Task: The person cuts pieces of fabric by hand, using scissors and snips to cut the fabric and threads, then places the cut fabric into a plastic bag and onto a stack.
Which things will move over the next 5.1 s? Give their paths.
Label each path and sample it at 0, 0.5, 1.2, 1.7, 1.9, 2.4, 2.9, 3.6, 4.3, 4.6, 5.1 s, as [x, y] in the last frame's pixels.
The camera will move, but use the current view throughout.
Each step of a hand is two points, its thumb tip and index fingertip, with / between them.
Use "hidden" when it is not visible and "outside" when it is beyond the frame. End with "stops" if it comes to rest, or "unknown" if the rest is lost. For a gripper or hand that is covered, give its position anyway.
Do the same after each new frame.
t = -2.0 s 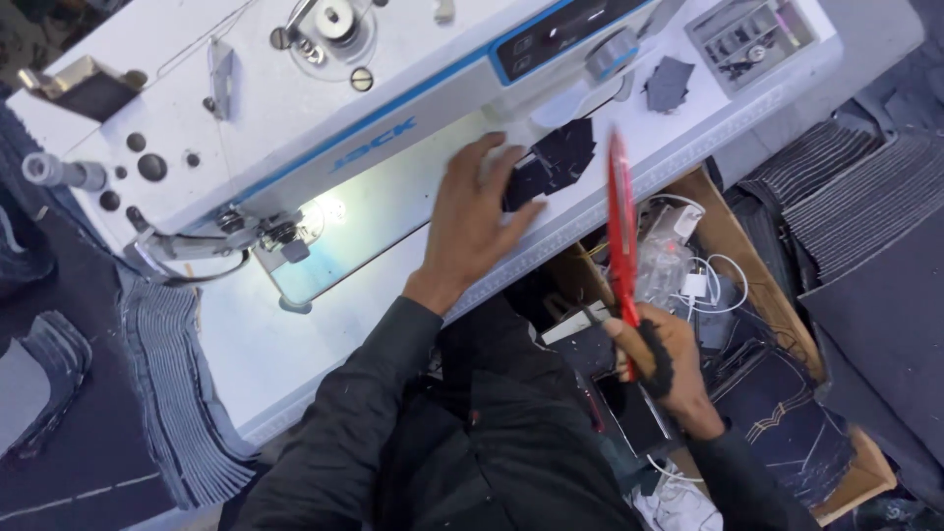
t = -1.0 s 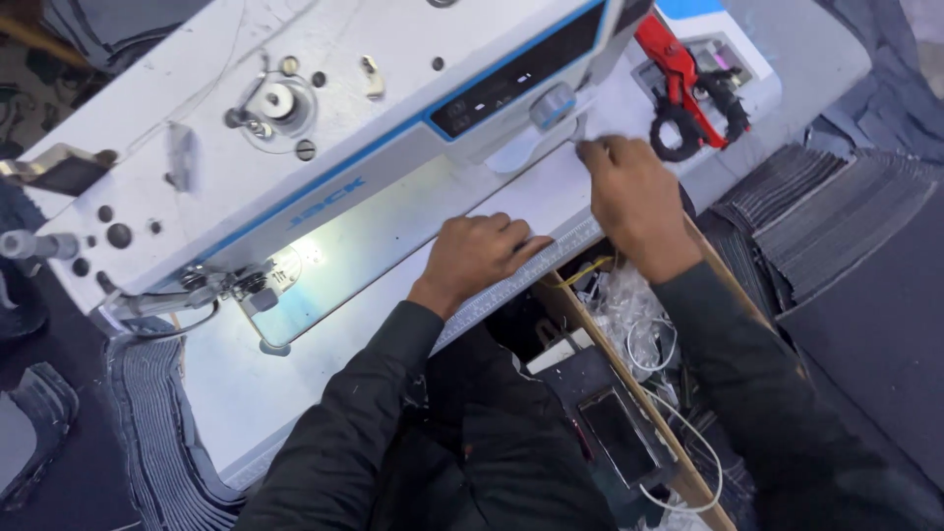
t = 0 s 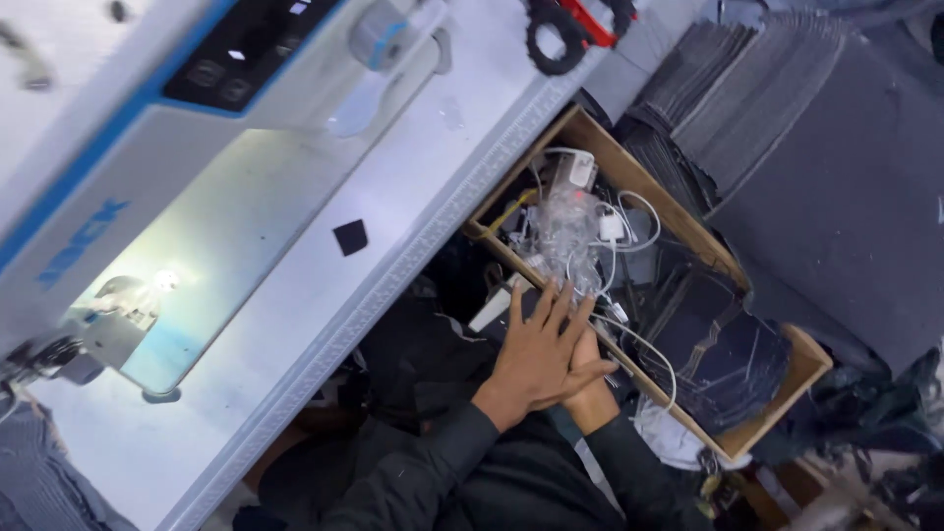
single dark denim square: [350, 237] [350, 237] [350, 237] [350, 237] [350, 237] [319, 243] hidden hidden hidden hidden hidden
clear plastic bag: [566, 239] [570, 231] [569, 219] [579, 222] [571, 228] [530, 214] stops
left hand: [609, 366]/[586, 296] [577, 280]/[577, 247] [544, 263]/[549, 248] [554, 246]/[544, 223] [565, 260]/[536, 249] [505, 336]/[514, 301] [461, 381]/[455, 361] outside outside outside outside
right hand: [579, 312]/[568, 291] [609, 241]/[617, 237] [569, 260]/[561, 251] [577, 244]/[588, 231] [582, 251]/[609, 241] [328, 275]/[306, 226] [585, 252]/[598, 209] [333, 391]/[316, 363] [382, 352]/[368, 332] [383, 344]/[373, 325] [404, 336]/[392, 313]

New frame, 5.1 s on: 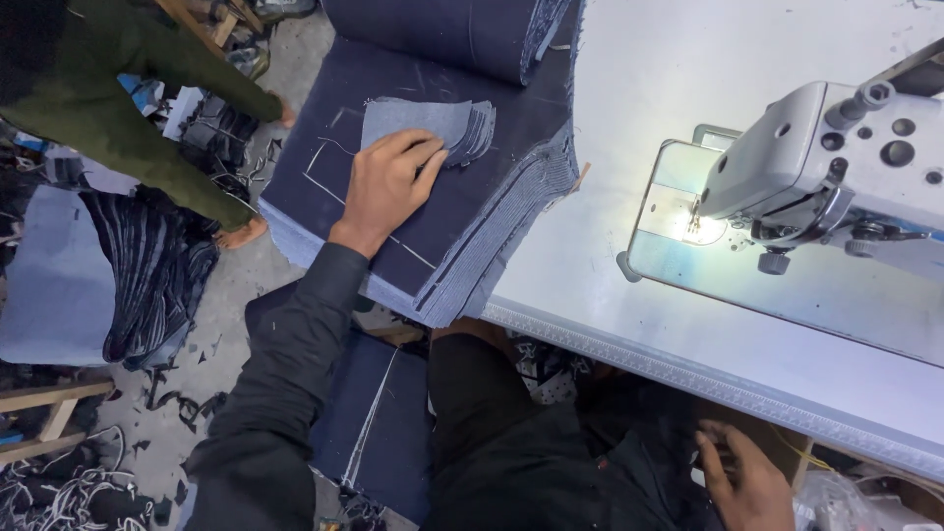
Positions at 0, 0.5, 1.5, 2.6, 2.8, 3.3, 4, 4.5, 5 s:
curved denim piece: [416, 124] [408, 122] [405, 116] [402, 119] [403, 118] [552, 261] [645, 314] [645, 319] [640, 327]
left hand: [444, 153]/[439, 142] [440, 155]/[434, 142] [414, 146]/[423, 123] [434, 153]/[427, 142] [437, 153]/[429, 144] [530, 260]/[538, 252] [596, 311]/[606, 290] [590, 312]/[611, 295] [614, 328]/[608, 296]
right hand: [702, 442]/[708, 421] [703, 440]/[708, 419] [643, 426]/[647, 404] [666, 425]/[672, 404] [664, 424]/[669, 402] [640, 375]/[666, 338] [671, 342]/[685, 319] [673, 341]/[679, 319] [659, 343]/[668, 319]

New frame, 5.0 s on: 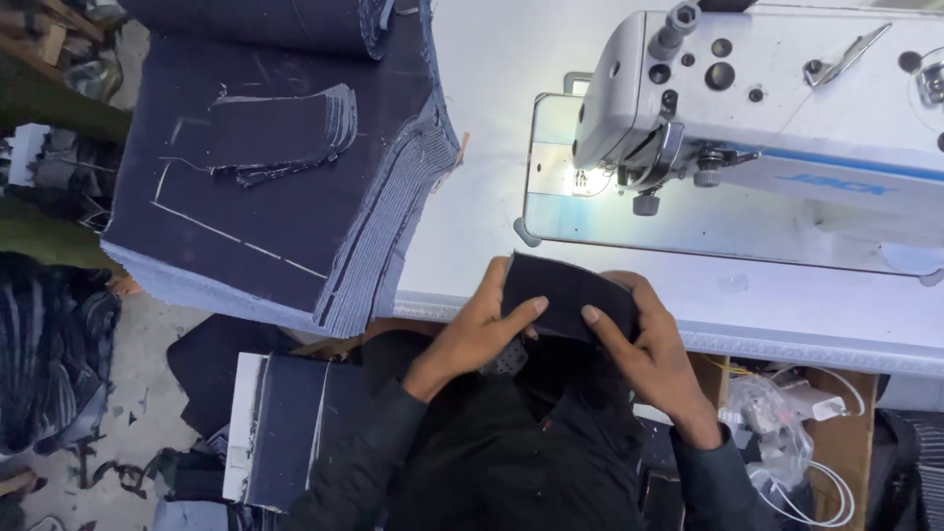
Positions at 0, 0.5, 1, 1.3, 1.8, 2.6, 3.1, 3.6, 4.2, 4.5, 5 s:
curved denim piece: [568, 298] [579, 315] [570, 369] [577, 350] [599, 304] [584, 280] [563, 336] [555, 382] [554, 286] [574, 293] [574, 298]
left hand: [545, 304]/[536, 270] [545, 329]/[549, 300] [519, 308]/[590, 358] [575, 399]/[605, 382] [542, 315]/[554, 314] [540, 349]/[567, 328] [546, 338]/[564, 345] [560, 341]/[592, 329] [546, 320]/[532, 288] [553, 329]/[554, 313] [553, 343]/[557, 323]
right hand: [590, 309]/[596, 282] [594, 315]/[603, 294] [596, 345]/[582, 329] [599, 331]/[587, 293] [635, 302]/[643, 278] [625, 318]/[607, 290] [591, 369]/[594, 358] [572, 381]/[569, 349] [577, 305]/[609, 253] [600, 320]/[602, 291] unknown

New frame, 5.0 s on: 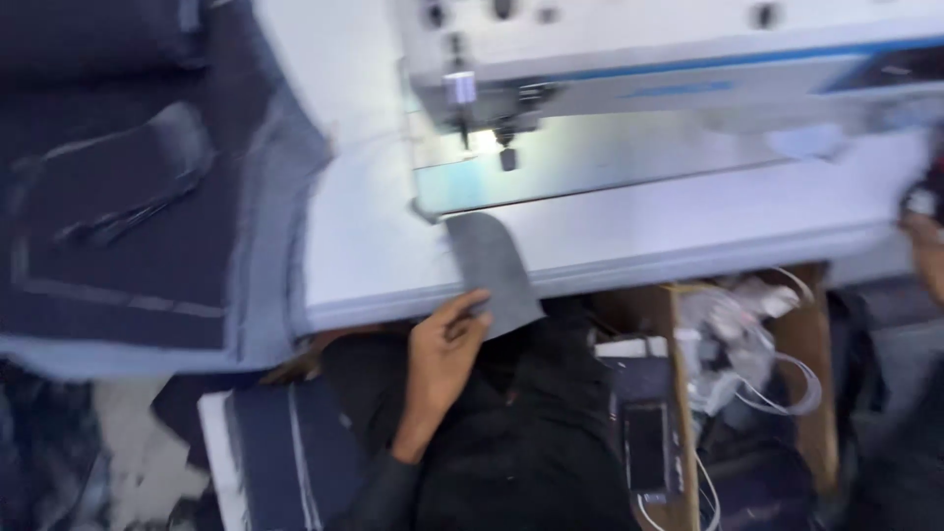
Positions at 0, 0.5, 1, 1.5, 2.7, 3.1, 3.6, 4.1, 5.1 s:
red scissors with black wrapped handles: hidden [860, 265] [558, 396] [545, 371] [542, 347] [540, 315] [536, 274] [672, 334] [753, 298]
curved denim piece: [494, 273] [500, 265] [498, 257] [508, 264] [532, 283] [538, 276] [548, 189] stops
narrow grey denim strip: hidden hidden hidden hidden hidden hidden [505, 237] [664, 205] [758, 188]
left hand: [486, 324]/[486, 301] [495, 318]/[491, 290] [492, 308]/[481, 270] [499, 313]/[489, 275] [516, 288]/[507, 243] [521, 280]/[513, 222] [516, 244]/[507, 186] [677, 204]/[678, 166] [747, 188]/[736, 198]

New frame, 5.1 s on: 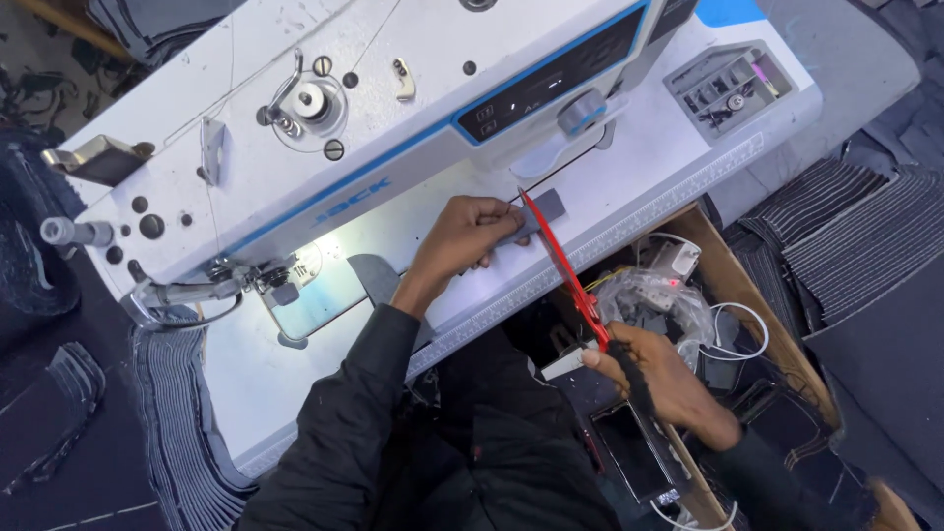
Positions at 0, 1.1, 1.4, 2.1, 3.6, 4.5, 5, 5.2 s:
red scissors with black wrapped handles: [586, 302] [592, 299] [582, 297] [577, 293] [564, 295] [555, 302] [552, 300] [546, 304]
narrow grey denim strip: [531, 215] [509, 212] [515, 216] [494, 211] [483, 208] [500, 210] [498, 215] hidden
left hand: [517, 222]/[523, 228] [503, 214]/[512, 222] [506, 218]/[513, 231] [493, 205]/[502, 204] [480, 208]/[487, 197] [483, 219]/[492, 219] [492, 220]/[501, 221] [474, 237]/[481, 240]
right hand: [586, 354]/[611, 370] [595, 346]/[616, 366] [589, 348]/[611, 369] [583, 349]/[597, 358] [567, 351]/[584, 362] [555, 349]/[574, 366] [544, 358]/[563, 360] [547, 363]/[570, 366]

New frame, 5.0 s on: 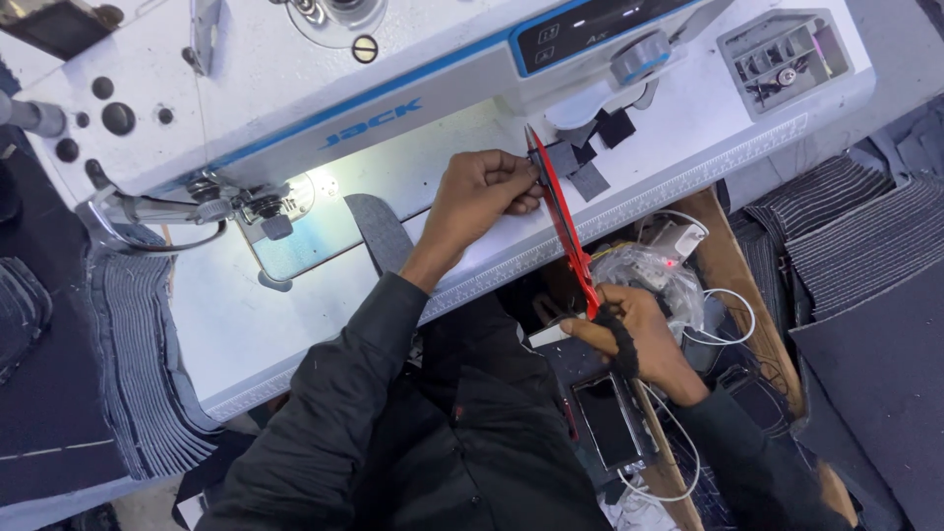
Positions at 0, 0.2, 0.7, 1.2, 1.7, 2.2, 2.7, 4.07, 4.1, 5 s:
red scissors with black wrapped handles: [580, 265] [572, 269] [485, 213] [451, 196] [451, 196] [451, 196] [451, 196] [471, 244] [470, 260] [479, 380]
curved denim piece: [382, 236] [382, 236] [380, 269] [431, 312] [407, 361] [405, 372] [402, 358] [381, 321] [383, 321] [393, 300]
left hand: [531, 171]/[537, 174] [508, 189]/[514, 192] [379, 329]/[367, 285] [417, 362]/[400, 343] [376, 349]/[426, 339] [409, 368]/[436, 366] [382, 362]/[421, 355] [396, 370]/[390, 344] [398, 368]/[391, 343] [409, 347]/[403, 320]
right hand: [566, 325]/[584, 329] [568, 330]/[590, 336] [489, 273]/[519, 254] [446, 336]/[440, 340] [421, 387]/[417, 381] [424, 347]/[427, 328] [374, 323]/[378, 312] [479, 310]/[494, 298] [476, 329]/[490, 321] [474, 446]/[491, 432]

